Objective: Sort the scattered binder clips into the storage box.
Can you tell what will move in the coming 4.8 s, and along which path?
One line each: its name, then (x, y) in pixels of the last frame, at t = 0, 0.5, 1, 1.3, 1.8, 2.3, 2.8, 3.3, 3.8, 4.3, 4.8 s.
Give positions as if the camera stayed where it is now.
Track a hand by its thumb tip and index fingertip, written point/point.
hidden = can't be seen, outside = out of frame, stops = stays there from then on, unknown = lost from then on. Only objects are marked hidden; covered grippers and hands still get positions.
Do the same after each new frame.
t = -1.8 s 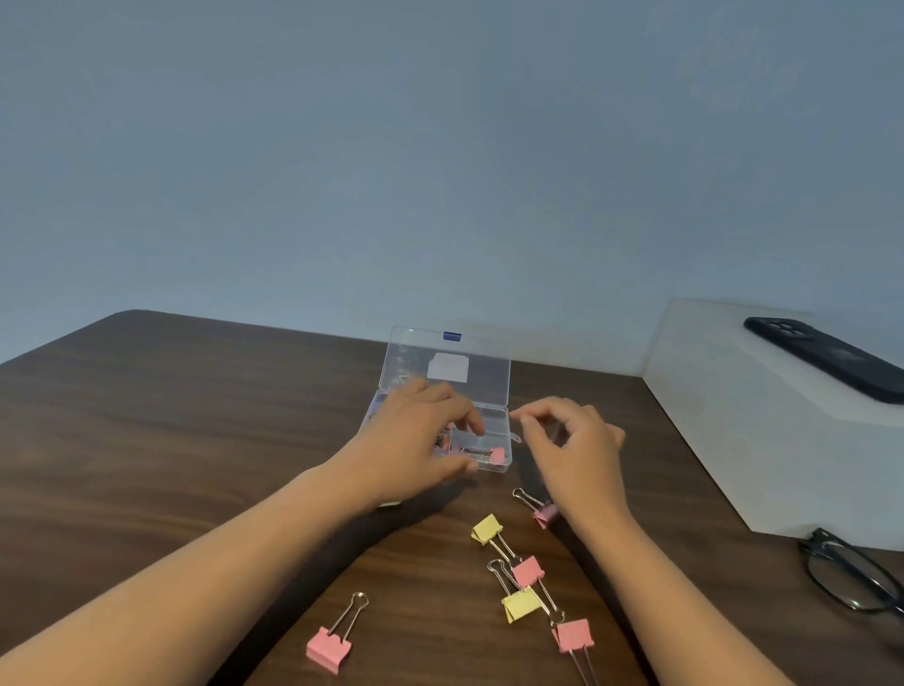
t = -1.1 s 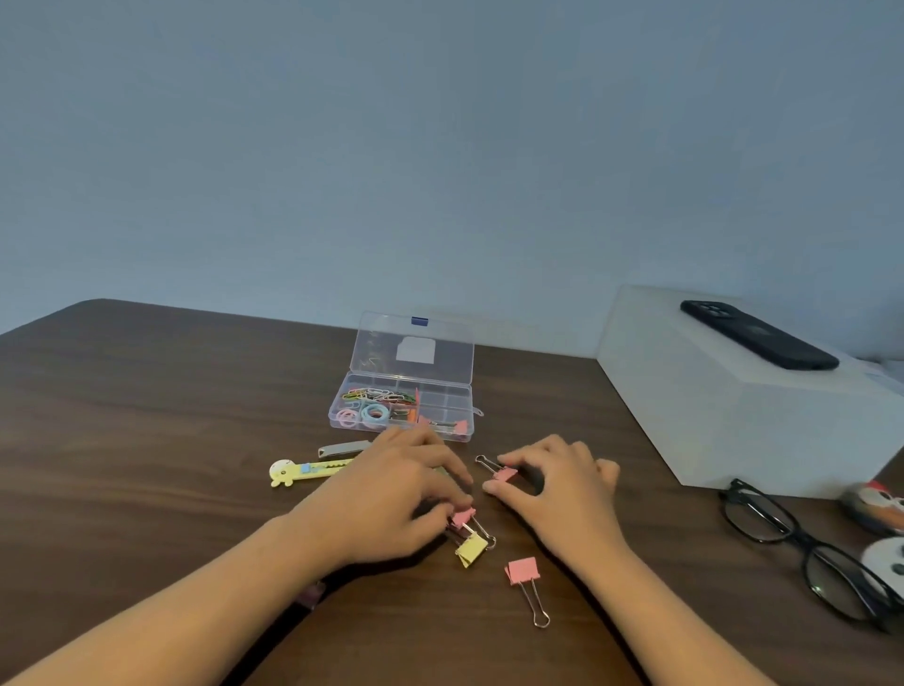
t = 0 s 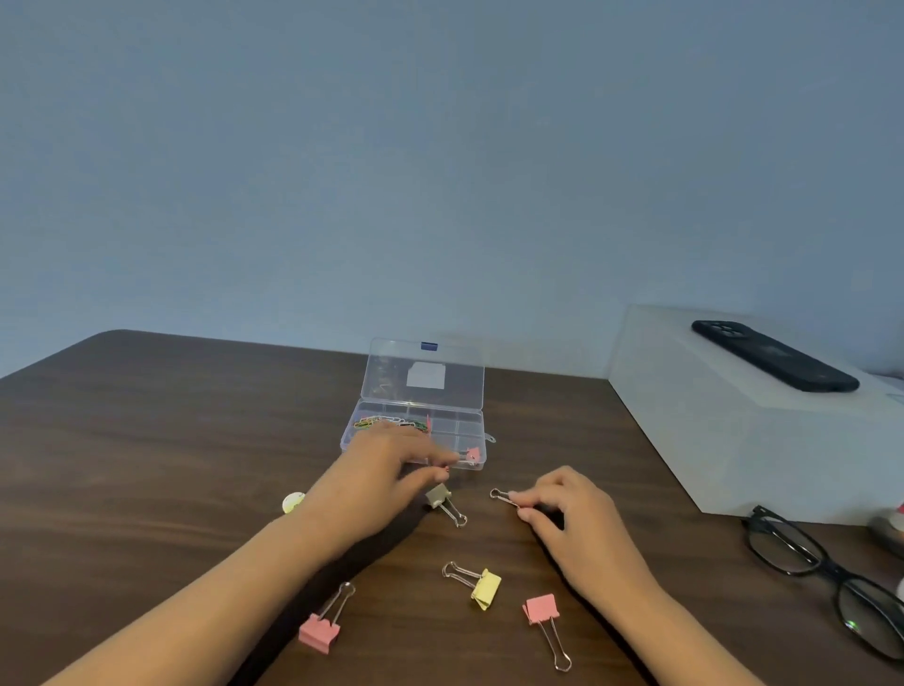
pink binder clip: (514, 499) (481, 441) (468, 450) stops
pink binder clip: (452, 483) (441, 443) stops
pink binder clip: (322, 629) (322, 629) (322, 629) (322, 629) (322, 629) (322, 629) (330, 608) (336, 610) (380, 498) (435, 413) (437, 424)
pink binder clip: (542, 612) (542, 612) (542, 612) (542, 612) (542, 612) (545, 617) (498, 552) (465, 534) (466, 473) (486, 410) (477, 425)
left hand: (446, 469)/(461, 452) (443, 442)/(454, 415) (445, 440)/(445, 418) (441, 433)/(446, 427) (421, 435)/(434, 424) (391, 563)/(390, 559) (362, 647)/(313, 590) (337, 659)/(352, 586) (384, 499)/(392, 501) (442, 411)/(448, 391) (446, 418)/(447, 405)
right hand: (517, 508)/(502, 493) (478, 440)/(470, 425) (466, 442)/(470, 432) (469, 444)/(465, 439) (471, 453)/(465, 448) (505, 618)/(536, 580) (491, 578)/(478, 550) (456, 558)/(444, 524) (463, 478)/(463, 471) (486, 410)/(484, 409) (482, 425)/(477, 422)

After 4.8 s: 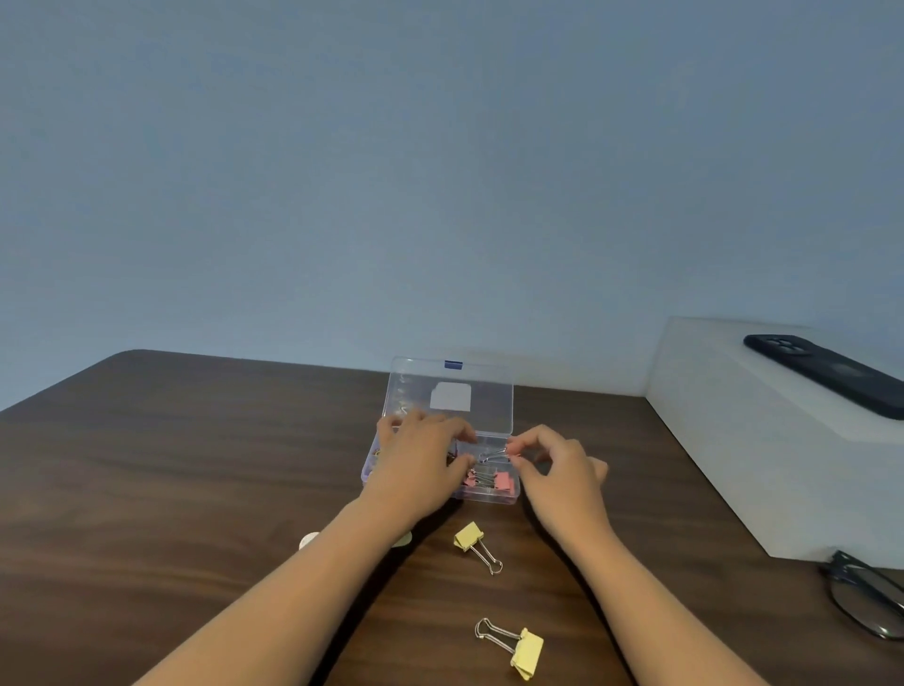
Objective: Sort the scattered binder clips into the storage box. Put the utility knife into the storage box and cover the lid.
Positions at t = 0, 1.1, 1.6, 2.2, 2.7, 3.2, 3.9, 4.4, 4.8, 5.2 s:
pink binder clip: (465, 451) (468, 469) (468, 469) (468, 469) hidden hidden hidden hidden hidden hidden
yellow binder clip: (470, 539) (474, 548) (461, 563) (456, 551) (469, 437) (471, 450) (472, 455) stops
yellow binder clip: (523, 651) (523, 651) (523, 632) (511, 606) (527, 440) (504, 454) stops
yellow giraffe utility knife: (362, 561) (362, 561) (362, 561) (362, 561) (362, 561) (362, 561) (362, 561) (349, 556) (398, 550) (451, 534)
left hand: (475, 445)/(476, 430) (461, 537)/(503, 516) (471, 570)/(480, 533) (466, 553)/(478, 517) (474, 444)/(479, 408) (481, 444)/(478, 417) (406, 445)/(417, 442) (364, 518)/(379, 505) (376, 522)/(380, 498) (378, 509)/(378, 496)
right hand: (514, 452)/(509, 449) (518, 534)/(520, 541) (504, 665)/(507, 619) (509, 611)/(492, 596) (524, 442)/(517, 431) (501, 456)/(496, 442) (463, 455)/(449, 448) (357, 542)/(354, 525) (403, 550)/(402, 529) (456, 544)/(459, 526)

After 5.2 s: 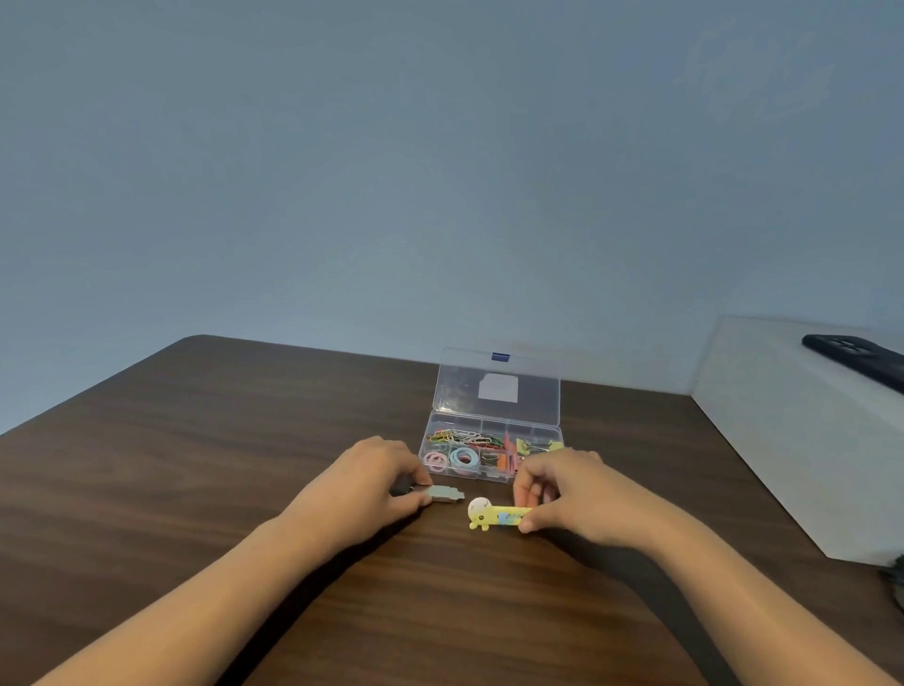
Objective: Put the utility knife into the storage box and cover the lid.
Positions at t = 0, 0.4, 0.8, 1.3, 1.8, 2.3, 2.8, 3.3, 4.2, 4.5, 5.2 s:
yellow giraffe utility knife: (508, 516) (528, 408) (514, 434) (507, 437) (520, 440) stops
small grey blade case: (441, 492) (455, 407) (461, 422) (456, 427) (456, 427) (456, 427) hidden hidden hidden hidden hidden
clear plastic storage box with hinged lid: (494, 421) (494, 421) (494, 421) (494, 421) (495, 423) (496, 426) (494, 447) stops
left hand: (436, 490)/(434, 479) (446, 400)/(447, 398) (449, 406)/(453, 405) (441, 404)/(454, 410) (447, 378)/(430, 358) (447, 372)/(471, 350) (446, 463)/(471, 442) (484, 467)/(483, 461) (496, 475)/(480, 464) (511, 493)/(479, 478) (493, 486)/(474, 481)
right hand: (511, 526)/(514, 509) (529, 402)/(535, 405) (518, 418)/(523, 424) (508, 419)/(496, 423) (550, 397)/(547, 370) (519, 391)/(535, 356) (494, 475)/(488, 459) (500, 477)/(498, 465) (498, 477)/(497, 475) (528, 487)/(509, 457) (564, 493)/(548, 483)

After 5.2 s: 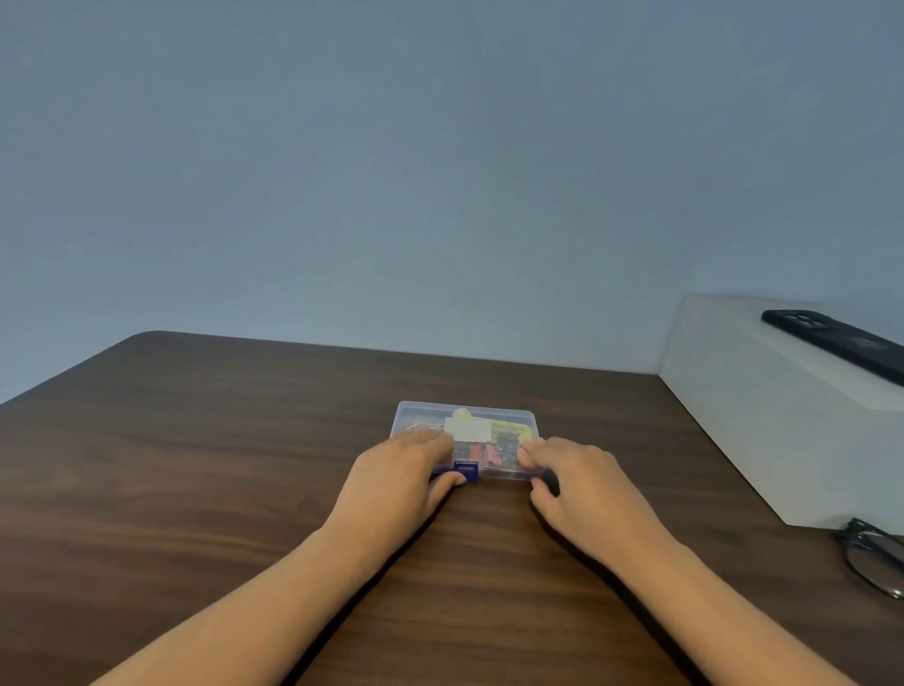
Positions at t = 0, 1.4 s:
left hand: (462, 472)/(443, 467) (474, 454)/(464, 447)
right hand: (534, 475)/(518, 466) (503, 470)/(486, 445)

